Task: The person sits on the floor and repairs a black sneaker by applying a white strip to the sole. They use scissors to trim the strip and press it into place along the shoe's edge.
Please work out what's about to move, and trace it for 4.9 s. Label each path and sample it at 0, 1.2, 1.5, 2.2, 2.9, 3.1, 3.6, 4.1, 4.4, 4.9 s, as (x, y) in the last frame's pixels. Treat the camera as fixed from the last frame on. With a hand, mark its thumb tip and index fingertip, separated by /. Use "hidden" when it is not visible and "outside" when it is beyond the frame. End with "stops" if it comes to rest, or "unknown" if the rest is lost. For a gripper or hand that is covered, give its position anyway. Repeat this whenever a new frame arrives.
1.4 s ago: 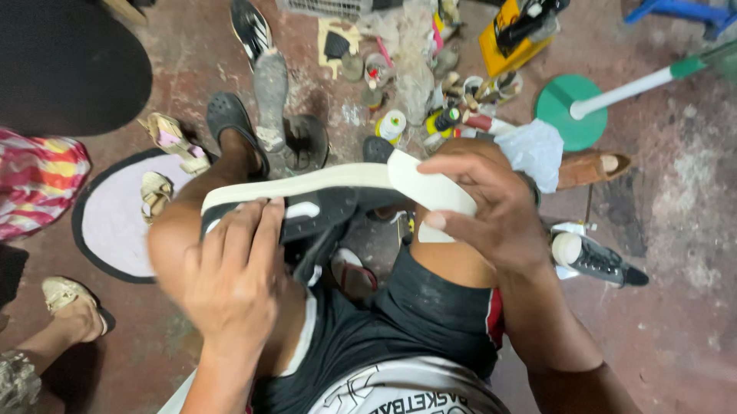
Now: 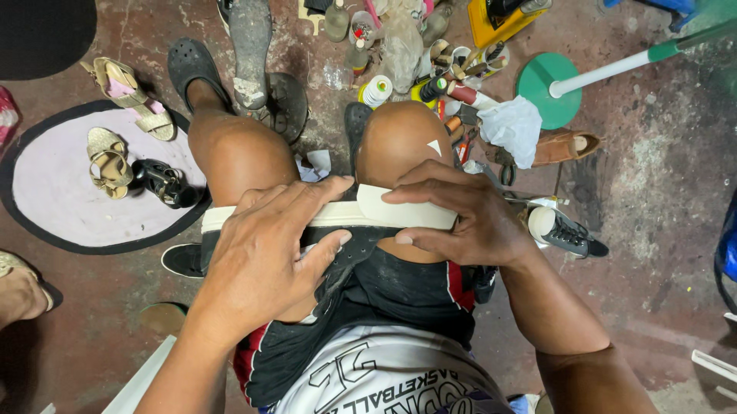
black Vans sneaker with white sole: (334, 230) (341, 236) (342, 234) (344, 233) (344, 230) (344, 230) (328, 229) (322, 223) (327, 221) (316, 213)
white rubber sole strip: (405, 209) (404, 204) (405, 202) (407, 198) (408, 194) (402, 195) (393, 195) (397, 194) (400, 193) (400, 178)
left hand: (344, 238)/(343, 179) (360, 202)/(348, 180) (360, 205)/(351, 176) (371, 205)/(355, 174) (373, 197)/(357, 154) (374, 201)/(369, 184) (370, 217)/(369, 190) (383, 247)/(370, 193) (373, 250)/(368, 191) (364, 245)/(359, 172)
right hand: (408, 239)/(391, 198) (405, 228)/(390, 195) (400, 212)/(393, 194) (400, 204)/(393, 187) (400, 207)/(396, 178) (396, 213)/(399, 196) (388, 232)/(390, 206) (389, 229)/(393, 200) (390, 229)/(392, 195) (390, 216)/(392, 179)

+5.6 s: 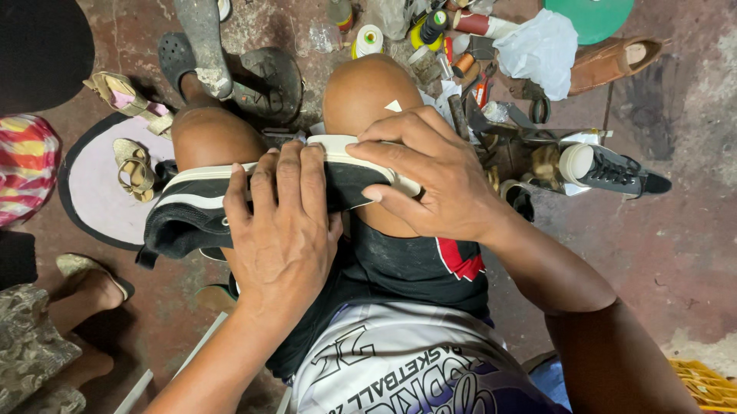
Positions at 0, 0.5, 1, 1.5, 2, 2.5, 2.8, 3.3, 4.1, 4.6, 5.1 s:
black Vans sneaker with white sole: (282, 201) (326, 192) (351, 195) (347, 192) (351, 195) (342, 185) (334, 201) (336, 227) (311, 249) (318, 254) (328, 249)
white rubber sole strip: (363, 155) (375, 133) (396, 136) (390, 135) (393, 127) (377, 127) (349, 134) (340, 160) (289, 164) (274, 180) (269, 171)
left hand: (333, 213)/(308, 144) (354, 213)/(292, 129) (397, 222)/(315, 143) (389, 222)/(319, 153) (392, 222)/(325, 152) (383, 209)/(310, 140) (366, 212)/(316, 149) (356, 232)/(316, 187) (269, 242)/(279, 216) (266, 267)/(271, 241) (275, 251)/(267, 230)
right hand: (374, 193)/(358, 149) (416, 165)/(382, 136) (410, 121)/(379, 95) (404, 110)/(383, 108) (402, 104)/(385, 97) (400, 125)/(387, 102) (377, 156)/(375, 123) (370, 203)/(360, 173) (349, 204)/(349, 198) (345, 205)/(343, 200) (346, 182)/(343, 183)

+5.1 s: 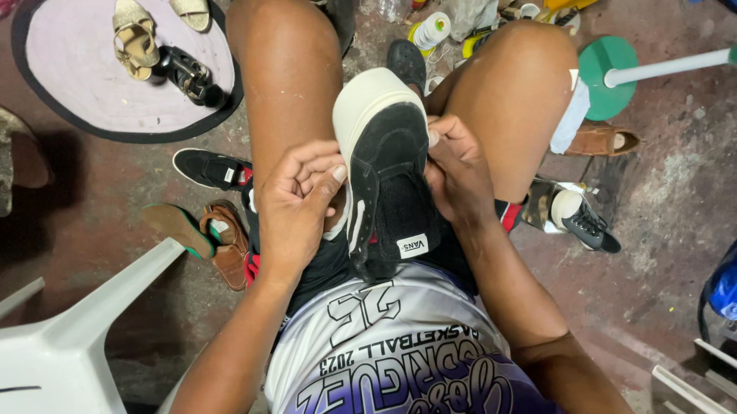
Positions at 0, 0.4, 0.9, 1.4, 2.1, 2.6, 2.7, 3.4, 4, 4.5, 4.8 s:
black Vans sneaker with white sole: (388, 190) (413, 213) (406, 218) (404, 208) (410, 208) (412, 201) (412, 202) (419, 200) (416, 210) stops
white rubber sole strip: (367, 86) (385, 113) (374, 108) (401, 96) (393, 105) (419, 98) (420, 98) (435, 95) (406, 108) stops
left hand: (338, 170)/(334, 146) (360, 200)/(366, 175) (306, 159)/(336, 157) (340, 172)/(358, 177) (348, 171)/(362, 181) (363, 157)/(381, 170) (362, 155)/(382, 167) (369, 153)/(384, 167) (360, 179)/(373, 177) (365, 173)/(370, 174) (370, 177)/(347, 153)
right hand: (432, 132)/(428, 132) (457, 158)/(456, 156) (459, 161)/(456, 160) (467, 159)/(462, 154) (463, 147)/(453, 147) (477, 148)/(463, 117) (476, 146)/(464, 111) (468, 156)/(439, 145) (422, 156)/(412, 147) (422, 158)/(410, 152) (424, 157)/(410, 155)

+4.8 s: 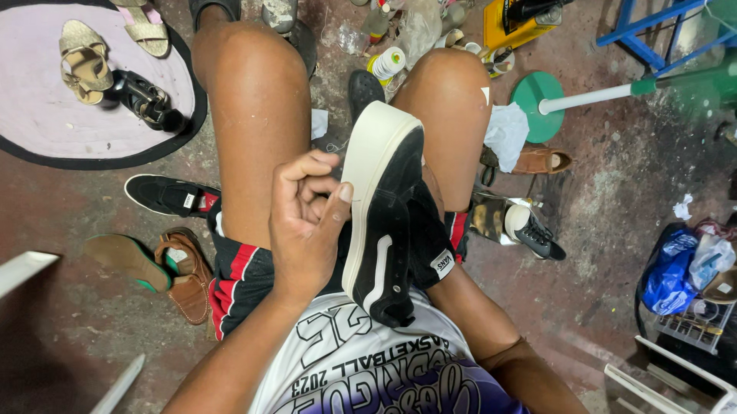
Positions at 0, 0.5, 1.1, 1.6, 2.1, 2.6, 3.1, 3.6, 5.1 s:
black Vans sneaker with white sole: (388, 219) (386, 220) (378, 222) (358, 219) (370, 216) (387, 222) (381, 234) (387, 229) (355, 216)
white rubber sole strip: (378, 129) (362, 126) (350, 123) (347, 120) (352, 113) (387, 123) (386, 136) (377, 131) (386, 118)
left hand: (349, 191)/(326, 169) (337, 187)/(337, 178) (323, 183)/(368, 175) (289, 199)/(390, 198) (312, 174)/(348, 162) (342, 174)/(358, 141) (331, 186)/(352, 153) (329, 193)/(352, 151) (309, 184)/(332, 166)
right hand: (394, 174)/(381, 172) (411, 160)/(394, 160) (415, 165)/(412, 168) (408, 166)/(406, 151) (419, 164)/(399, 143) (435, 167)/(430, 158) (439, 158)/(429, 158) (423, 153)/(417, 153) (422, 152)/(411, 133)

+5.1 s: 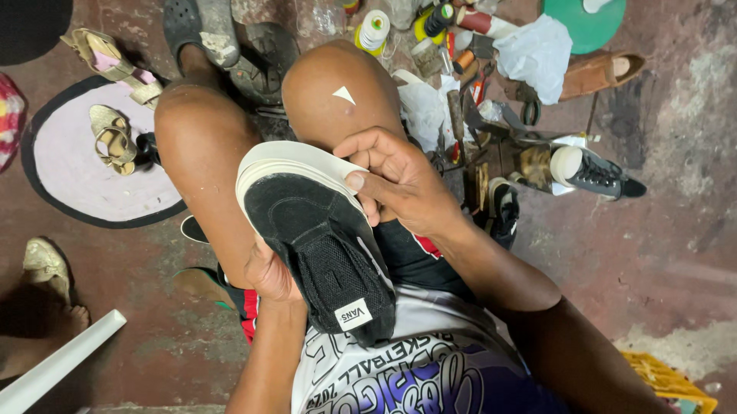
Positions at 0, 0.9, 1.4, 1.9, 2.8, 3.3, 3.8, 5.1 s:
black Vans sneaker with white sole: (319, 247) (341, 252) (339, 245) (311, 256) (311, 274) (311, 275) (306, 275) (342, 299)
white rubber sole strip: (297, 153) (278, 168) (273, 161) (259, 159) (277, 175) (288, 169) (284, 177) (306, 195)
left hand: (259, 234)/(282, 205) (269, 253)/(289, 196) (269, 252)/(294, 194) (242, 247)/(320, 206) (296, 238)/(355, 225) (260, 238)/(356, 223) (309, 236)/(349, 232) (266, 289)/(358, 230)
right hand: (347, 175)/(336, 154) (356, 185)/(346, 163) (351, 185)/(342, 161) (333, 192)/(322, 169) (338, 218)/(318, 179) (346, 204)/(336, 197) (340, 220)/(328, 201) (375, 237)/(385, 219)

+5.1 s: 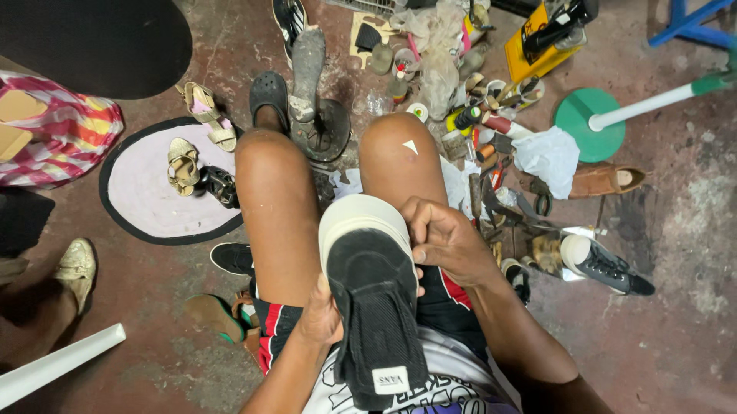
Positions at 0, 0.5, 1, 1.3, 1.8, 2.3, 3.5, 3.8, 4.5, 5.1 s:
black Vans sneaker with white sole: (374, 305) (388, 304) (355, 307) (361, 299) (347, 281) (337, 285) (386, 293) stops
white rubber sole strip: (363, 209) (355, 212) (338, 216) (337, 205) (326, 183) (323, 189) (361, 201) (361, 200) (344, 211) (346, 239)
left hand: (317, 278)/(394, 253) (332, 286)/(383, 272) (295, 287)/(381, 220) (307, 272)/(391, 243) (298, 238)/(372, 219) (286, 258)/(358, 207) (332, 260)/(404, 241) (321, 259)/(409, 238) (340, 251)/(406, 244) (358, 253)/(409, 245)
right hand: (414, 252)/(422, 243) (412, 246)/(422, 237) (394, 255)/(408, 224) (397, 246)/(414, 211) (412, 223)/(413, 218) (395, 240)/(395, 234) (377, 210)/(355, 194) (378, 206)/(358, 194) (359, 245)/(334, 235) (365, 254)/(341, 250)

